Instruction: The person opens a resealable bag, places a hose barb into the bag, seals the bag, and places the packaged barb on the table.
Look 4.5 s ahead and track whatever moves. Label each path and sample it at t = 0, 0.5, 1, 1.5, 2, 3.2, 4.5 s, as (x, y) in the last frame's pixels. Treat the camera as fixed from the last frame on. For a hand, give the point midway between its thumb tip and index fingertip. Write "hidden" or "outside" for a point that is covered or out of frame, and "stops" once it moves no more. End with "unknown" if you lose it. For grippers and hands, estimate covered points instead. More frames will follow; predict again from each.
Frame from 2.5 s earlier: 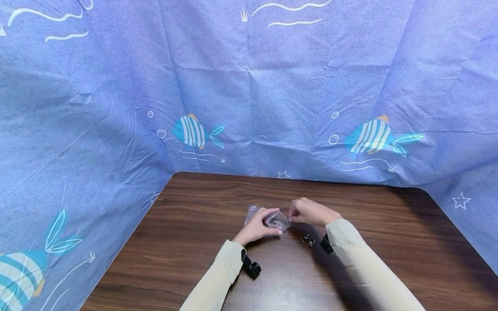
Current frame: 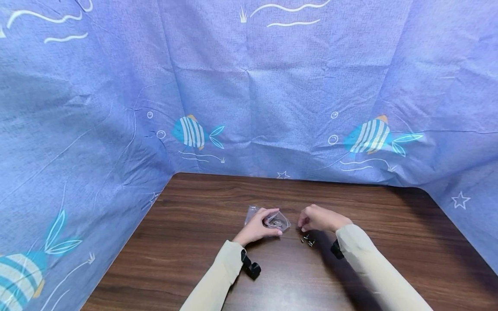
small metal hose barb: hidden hidden (306, 236) (306, 236) (305, 234) (288, 219) hidden
right hand: (302, 232) (308, 237) (309, 239) (309, 239) (308, 236) (289, 222) (296, 228)

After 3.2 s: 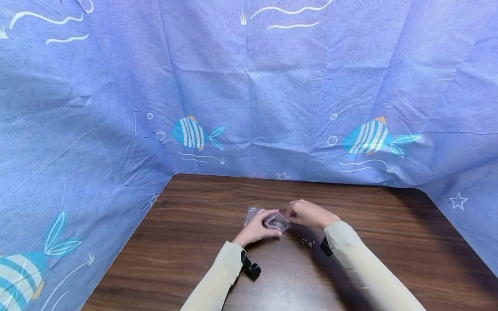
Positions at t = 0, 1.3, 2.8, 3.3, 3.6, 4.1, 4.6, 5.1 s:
small metal hose barb: hidden hidden (312, 242) (310, 238) (305, 232) (295, 224) (286, 218) (281, 218)
right hand: (289, 222) (295, 229) (316, 246) (313, 240) (310, 236) (298, 227) (287, 222) (282, 221)

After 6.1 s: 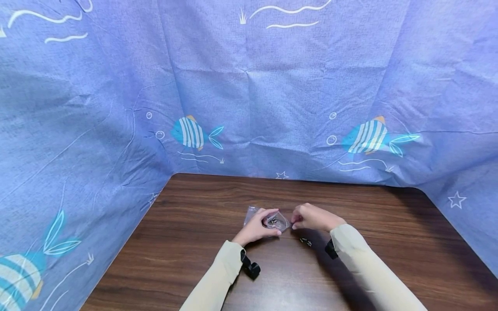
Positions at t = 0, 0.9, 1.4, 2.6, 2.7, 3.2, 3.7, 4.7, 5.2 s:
small metal hose barb: hidden (304, 239) (303, 237) (299, 229) (299, 228) (293, 222) (287, 218) hidden hidden
right hand: (294, 228) (306, 241) (306, 240) (303, 231) (303, 231) (297, 225) (288, 221) (286, 221) (298, 233)

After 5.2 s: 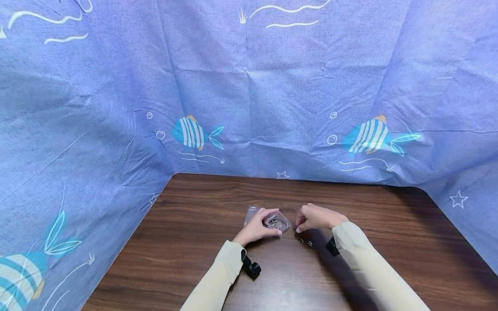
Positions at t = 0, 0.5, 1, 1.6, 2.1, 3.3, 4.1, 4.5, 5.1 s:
small metal hose barb: (310, 243) (310, 243) (310, 241) (309, 239) (307, 238) (299, 224) (287, 216) (283, 216) hidden
right hand: (299, 233) (311, 242) (313, 244) (314, 241) (312, 241) (303, 226) (289, 219) (284, 218) (287, 221)

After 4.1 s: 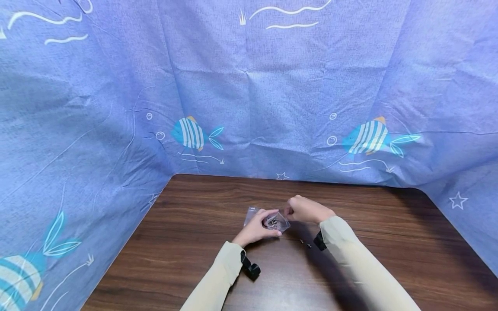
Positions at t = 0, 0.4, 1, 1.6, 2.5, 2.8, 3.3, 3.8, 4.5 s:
small metal hose barb: (309, 245) (309, 245) (309, 245) (309, 245) (308, 246) (309, 246) (310, 246) (309, 243) (302, 232)
right hand: (289, 220) (284, 218) (287, 222) (294, 230) (311, 248) (313, 249) (313, 248) (313, 246) (305, 234)

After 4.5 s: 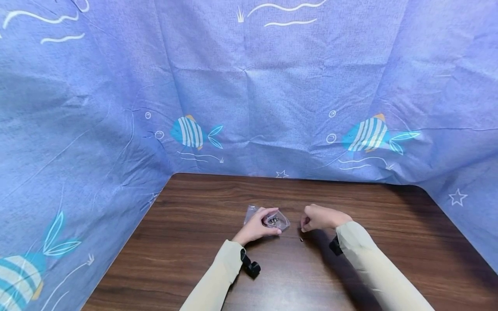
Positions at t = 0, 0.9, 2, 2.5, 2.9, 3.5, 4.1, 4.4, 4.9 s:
small metal hose barb: (301, 230) (286, 217) hidden hidden hidden hidden hidden hidden hidden
small metal hose barb: (301, 239) (301, 239) (301, 239) (301, 239) (301, 239) (301, 238) (300, 238) (301, 236) (296, 225)
right hand: (304, 232) (288, 220) (286, 222) (294, 229) (302, 239) (306, 242) (306, 241) (304, 239) (300, 228)

